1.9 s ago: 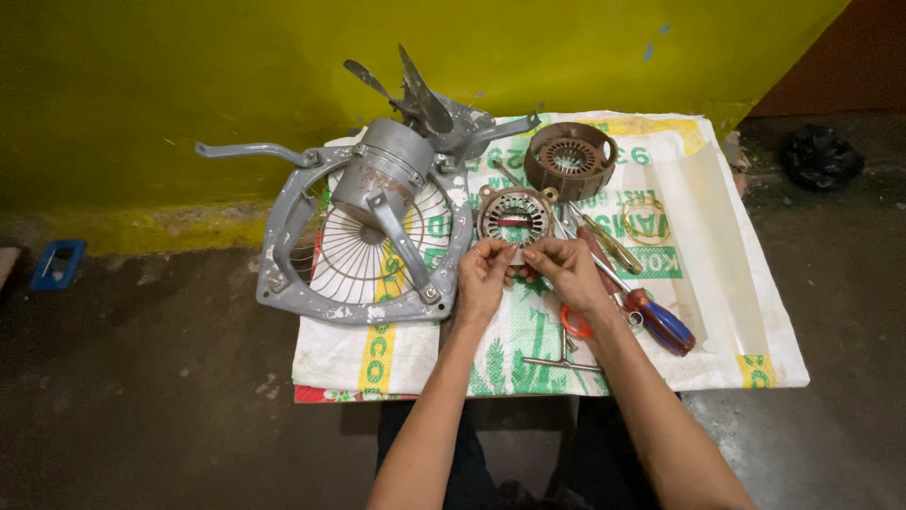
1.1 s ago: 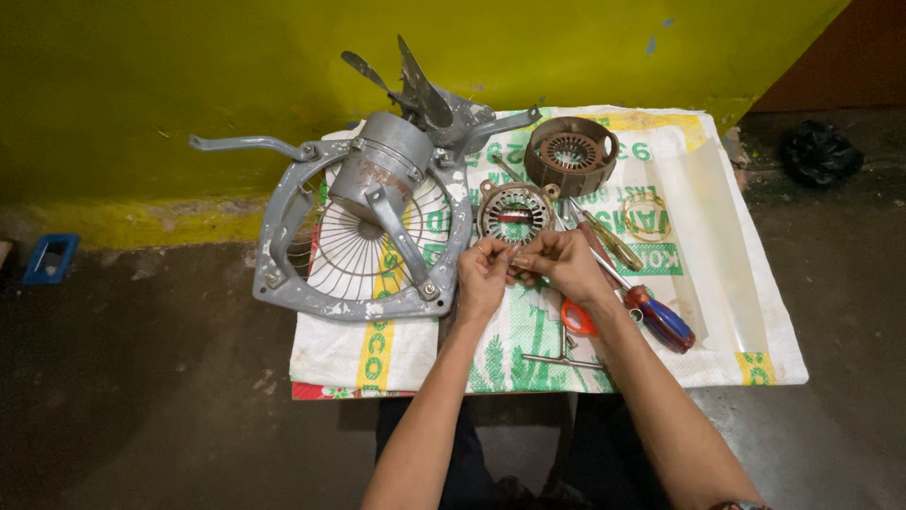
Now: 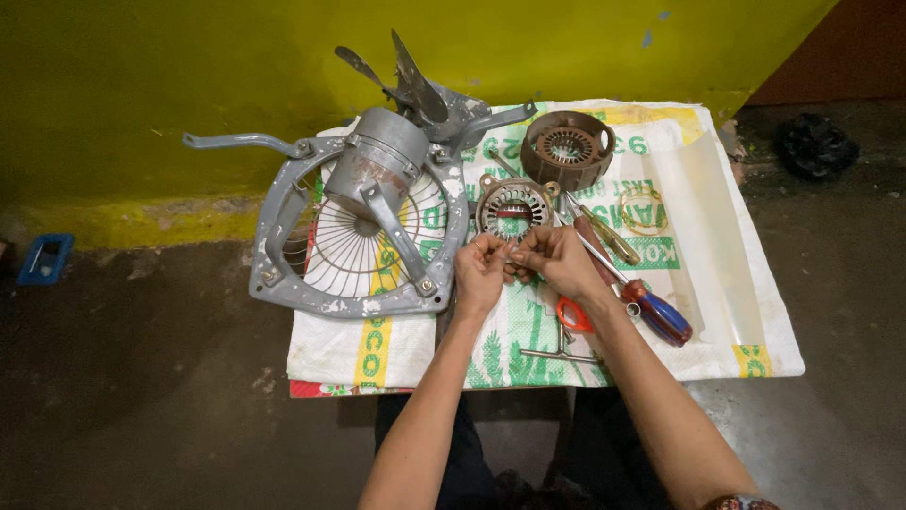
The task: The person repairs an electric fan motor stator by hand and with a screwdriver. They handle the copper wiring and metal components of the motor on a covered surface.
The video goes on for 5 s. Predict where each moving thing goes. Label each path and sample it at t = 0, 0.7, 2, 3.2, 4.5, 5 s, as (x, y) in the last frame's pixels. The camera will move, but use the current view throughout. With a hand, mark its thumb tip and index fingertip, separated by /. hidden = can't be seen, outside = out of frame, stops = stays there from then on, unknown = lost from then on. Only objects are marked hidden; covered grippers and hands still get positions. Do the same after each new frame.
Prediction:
left hand: (511, 243)/(512, 250) (511, 242)/(513, 250) (506, 240)/(507, 247) (513, 240)/(510, 254) (505, 276)/(497, 269) (510, 276)/(503, 250)
right hand: (513, 257)/(520, 260) (517, 254)/(526, 258) (512, 259)/(516, 256) (516, 262)/(523, 262) (562, 268)/(560, 268) (604, 235)/(610, 222)

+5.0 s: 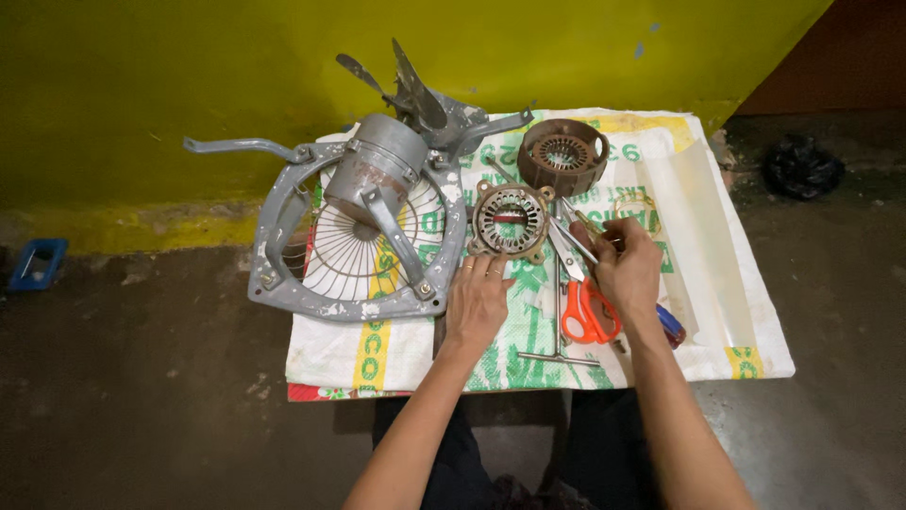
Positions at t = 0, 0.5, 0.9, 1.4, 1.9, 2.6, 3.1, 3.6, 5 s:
screwdriver with translucent yellow handle: (589, 224) (597, 218) (570, 255) (599, 241) (578, 251) (581, 246) (577, 248) (557, 235) (554, 226)
left hand: (509, 279)/(503, 253) (527, 277)/(499, 253) (506, 275)/(499, 268) (502, 275)/(500, 268) (496, 273)/(496, 263) (504, 260)/(503, 261) (503, 280)/(505, 268) (502, 297)/(508, 283) (513, 291)/(511, 281)
right hand: (602, 238)/(608, 226) (595, 219)/(601, 213) (574, 250)/(562, 227) (568, 244)/(552, 242) (537, 257)/(542, 251) (537, 255)/(547, 240) (536, 256)/(535, 254) (521, 263)/(530, 255) (518, 254)/(533, 237)

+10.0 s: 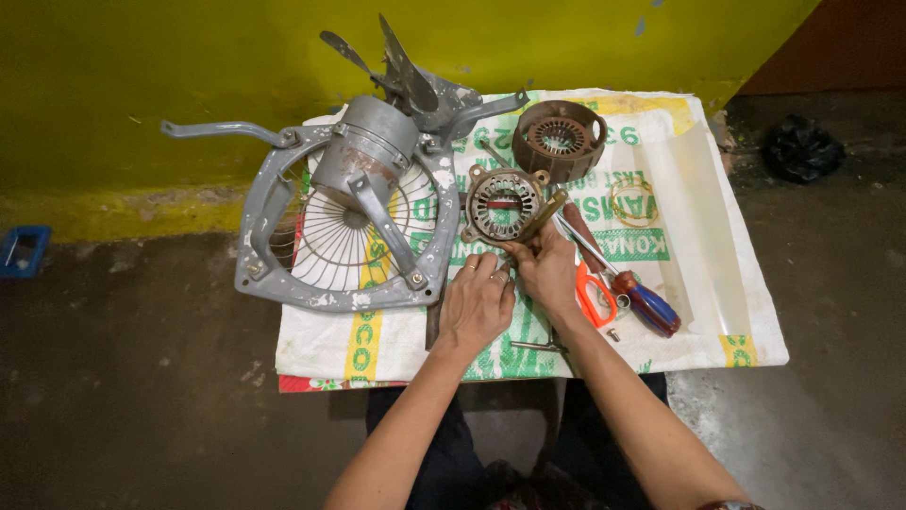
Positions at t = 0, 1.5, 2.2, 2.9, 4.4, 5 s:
left hand: (509, 286)/(503, 279) (493, 268)/(500, 259) stops
right hand: (510, 243)/(522, 226) (512, 248)/(517, 246) stops

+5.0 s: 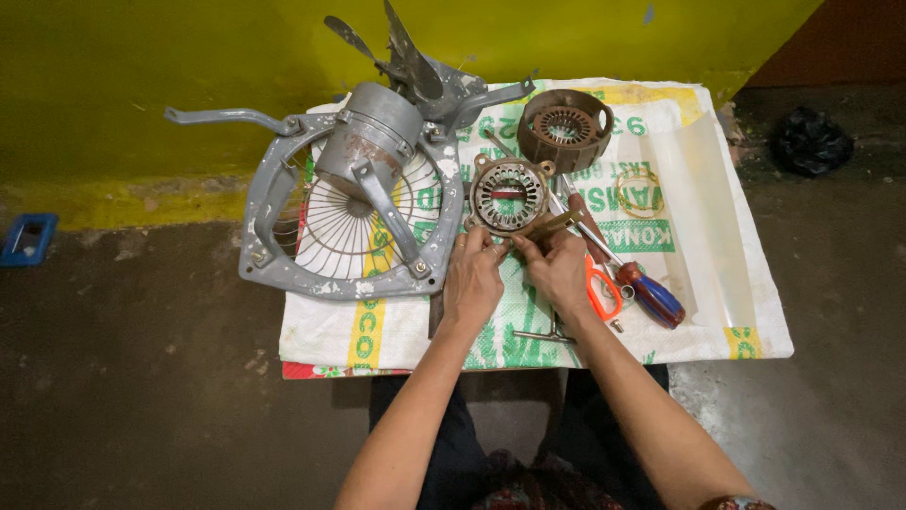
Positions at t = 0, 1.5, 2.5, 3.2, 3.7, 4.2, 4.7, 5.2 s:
small white insulation paper piece: hidden hidden hidden (503, 248) (509, 229) stops
screwdriver with translucent yellow handle: (549, 227) (545, 230) (585, 196) (580, 210) (594, 225) stops
left hand: (493, 259)/(506, 250) (495, 267)/(502, 251) (510, 258)/(489, 232) (503, 252)/(496, 248) (504, 223)/(505, 220) (510, 225)/(511, 229) (513, 235)/(508, 231) (512, 236)/(511, 234)
right hand: (519, 241)/(523, 237) (514, 243)/(521, 238) (539, 224)/(555, 212) (519, 251)/(514, 243) (520, 230)/(516, 225) (517, 232)/(516, 231) stops

